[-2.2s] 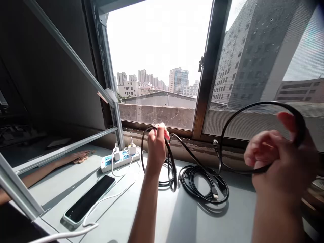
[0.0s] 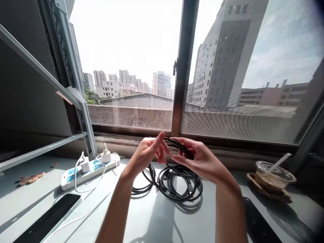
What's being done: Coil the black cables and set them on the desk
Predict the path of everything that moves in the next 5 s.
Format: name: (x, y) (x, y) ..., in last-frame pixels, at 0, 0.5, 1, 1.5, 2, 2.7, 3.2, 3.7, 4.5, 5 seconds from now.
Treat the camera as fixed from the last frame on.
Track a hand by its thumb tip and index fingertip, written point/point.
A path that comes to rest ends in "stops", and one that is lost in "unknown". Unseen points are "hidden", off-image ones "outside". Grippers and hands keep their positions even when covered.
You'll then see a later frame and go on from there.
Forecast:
black cable: (173, 165) (195, 153) (177, 150) (193, 137) (184, 144) (179, 142) (193, 140) (198, 143) (175, 162) (184, 174)
left hand: (168, 136)/(167, 155) (176, 137)/(177, 152) (162, 135)/(161, 152) (179, 139)/(182, 152) (168, 130)/(166, 143) (146, 128)/(163, 131) unknown
right hand: (170, 158)/(168, 145) (198, 136)/(201, 126) (184, 133)/(177, 138) (206, 128)/(201, 126) (197, 134)/(198, 118) (203, 133)/(199, 125) (202, 129)/(195, 121) (208, 127)/(205, 122) (195, 146)/(186, 132) (200, 147)/(196, 140)

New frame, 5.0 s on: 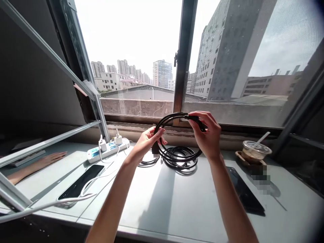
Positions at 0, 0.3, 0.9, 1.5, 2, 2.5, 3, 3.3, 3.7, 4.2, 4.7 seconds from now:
black cable: (179, 138) (185, 143) (187, 141) (183, 155) (186, 153) (179, 147) (178, 152) (179, 151) (176, 153) (179, 156) (179, 155)
left hand: (167, 129)/(164, 134) (175, 138)/(172, 145) (179, 140)/(176, 140) (174, 155)/(171, 150) (167, 154)/(167, 156) (159, 141)/(173, 149) (172, 155)/(169, 150) (173, 158)/(165, 149) (179, 172)/(180, 160) (179, 170)/(184, 163) (151, 164)/(148, 166)
right hand: (190, 120)/(188, 116) (193, 127)/(193, 123) (194, 130)/(194, 126) (191, 154)/(190, 148) (190, 143)/(188, 141) (181, 137)/(182, 135) (181, 147)/(182, 143) (182, 149)/(181, 143) (182, 152)/(179, 144) (193, 147)/(190, 146) (194, 147)/(196, 153)

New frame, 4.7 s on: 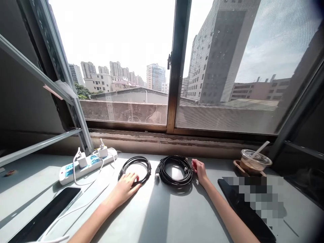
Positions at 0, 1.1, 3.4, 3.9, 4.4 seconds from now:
black cable: (135, 171) (98, 172) hidden (158, 142) (152, 128)
left hand: (142, 183)/(139, 184) (114, 159)/(116, 162) unknown
right hand: (192, 159)/(194, 165) (189, 142)/(189, 155) unknown

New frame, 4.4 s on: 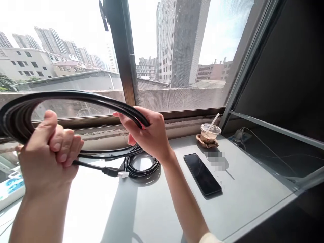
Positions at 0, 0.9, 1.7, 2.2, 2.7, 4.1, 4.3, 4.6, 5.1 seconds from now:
black cable: (76, 127) (119, 114) (103, 129) (98, 137) (115, 139) (107, 146) (116, 146) (133, 135) (142, 156)
left hand: (72, 115)/(59, 148) (106, 123)/(116, 142) (77, 124)/(91, 132) (79, 123)/(85, 127) (66, 114)/(105, 127) (75, 114)/(68, 149) (89, 116)/(88, 142) (124, 134)/(119, 140) (128, 155)/(128, 153)
right hand: (117, 119)/(113, 117) (136, 112)/(135, 108) (114, 125)/(125, 89) (124, 117)/(114, 97) (136, 110)/(123, 105) (104, 129)/(103, 118) (123, 116)/(125, 111) (142, 110)/(145, 109) (152, 150)/(150, 146)

